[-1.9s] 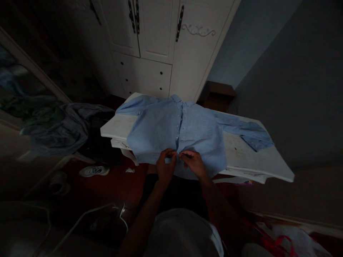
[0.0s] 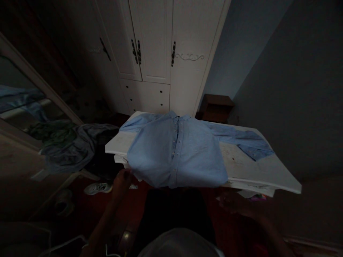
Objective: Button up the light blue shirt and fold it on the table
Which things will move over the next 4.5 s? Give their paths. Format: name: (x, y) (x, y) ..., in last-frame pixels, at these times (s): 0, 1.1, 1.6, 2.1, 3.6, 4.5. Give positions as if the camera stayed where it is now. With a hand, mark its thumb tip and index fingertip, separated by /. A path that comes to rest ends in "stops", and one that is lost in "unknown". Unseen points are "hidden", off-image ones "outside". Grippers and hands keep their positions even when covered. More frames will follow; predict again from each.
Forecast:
left hand: (135, 172)/(133, 172) (172, 153)/(175, 154) stops
right hand: (218, 198)/(221, 198) (176, 154)/(175, 155) (178, 154)/(178, 155) (178, 154)/(176, 154) (179, 151)/(176, 153) (177, 153)/(177, 154)

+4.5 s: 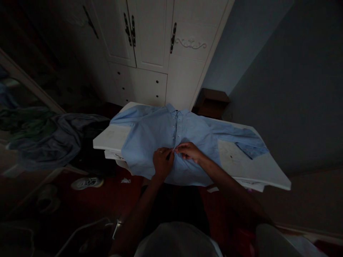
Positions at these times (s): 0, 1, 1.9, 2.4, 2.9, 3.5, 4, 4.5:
left hand: (173, 151)/(174, 150) (170, 151)/(168, 144) (156, 150)/(153, 144) (170, 139)/(172, 141) stops
right hand: (176, 151)/(176, 151) (177, 150)/(176, 151) (198, 160)/(198, 145) (180, 138)/(169, 137) (176, 139)/(176, 141) stops

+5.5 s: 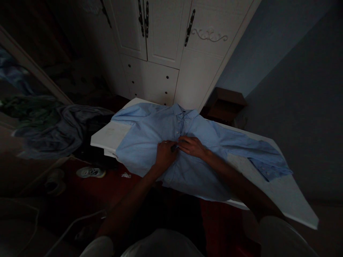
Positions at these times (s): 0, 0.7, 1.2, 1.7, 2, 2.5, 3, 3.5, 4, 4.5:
left hand: (178, 149)/(178, 145) (175, 147)/(176, 139) (176, 147)/(178, 140) (178, 147)/(178, 141) (176, 147)/(177, 139) (175, 146)/(174, 139) (174, 145)/(174, 140) (173, 145)/(173, 138) (174, 148)/(175, 142) (160, 157)/(157, 142)
right hand: (179, 146)/(177, 145) (180, 145)/(175, 143) (181, 144)/(176, 143) (181, 145)/(177, 143) (181, 146)/(177, 142) (180, 148)/(179, 148) (179, 148)/(179, 149) (179, 148)/(179, 148) (180, 147)/(180, 145) (209, 169)/(214, 155)

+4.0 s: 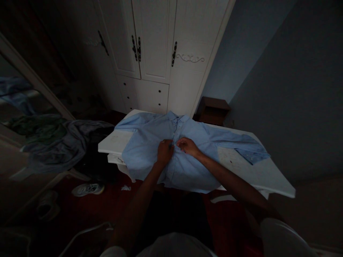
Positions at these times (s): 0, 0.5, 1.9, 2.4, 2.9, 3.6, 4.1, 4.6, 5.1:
left hand: (173, 146)/(173, 141) (162, 155)/(157, 143) (171, 139)/(173, 137) (172, 141)/(175, 141) (172, 141)/(174, 142) (173, 139)/(174, 140) (173, 139)/(175, 140) (173, 138)/(175, 139) (177, 144)/(175, 140)
right hand: (178, 145)/(177, 144) (204, 162)/(207, 149) (193, 157)/(189, 147) (182, 139)/(172, 135) (181, 140)/(176, 141) (177, 139)/(176, 141) stops

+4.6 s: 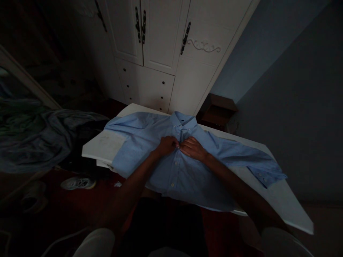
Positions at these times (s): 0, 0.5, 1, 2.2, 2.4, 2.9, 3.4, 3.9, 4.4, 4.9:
left hand: (176, 144)/(178, 146) (180, 154)/(178, 148) (179, 150)/(177, 149) (175, 148)/(176, 141) stops

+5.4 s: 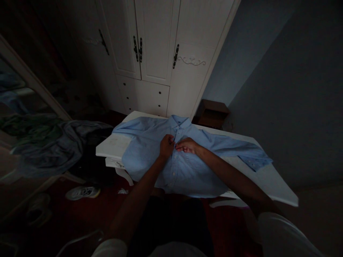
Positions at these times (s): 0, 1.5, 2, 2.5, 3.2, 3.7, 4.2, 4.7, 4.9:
left hand: (173, 143)/(173, 138) (174, 143)/(172, 138) (176, 142)/(176, 137) (174, 141)/(175, 138) (173, 142)/(175, 141) (176, 146)/(175, 141) (177, 150)/(177, 144) stops
right hand: (174, 146)/(177, 146) (175, 145)/(177, 145) (176, 145)/(178, 146) (178, 145)/(178, 146) (187, 146)/(191, 137) (192, 150)/(194, 141) (197, 152)/(196, 142) (196, 155)/(197, 145) (196, 155)/(197, 145)

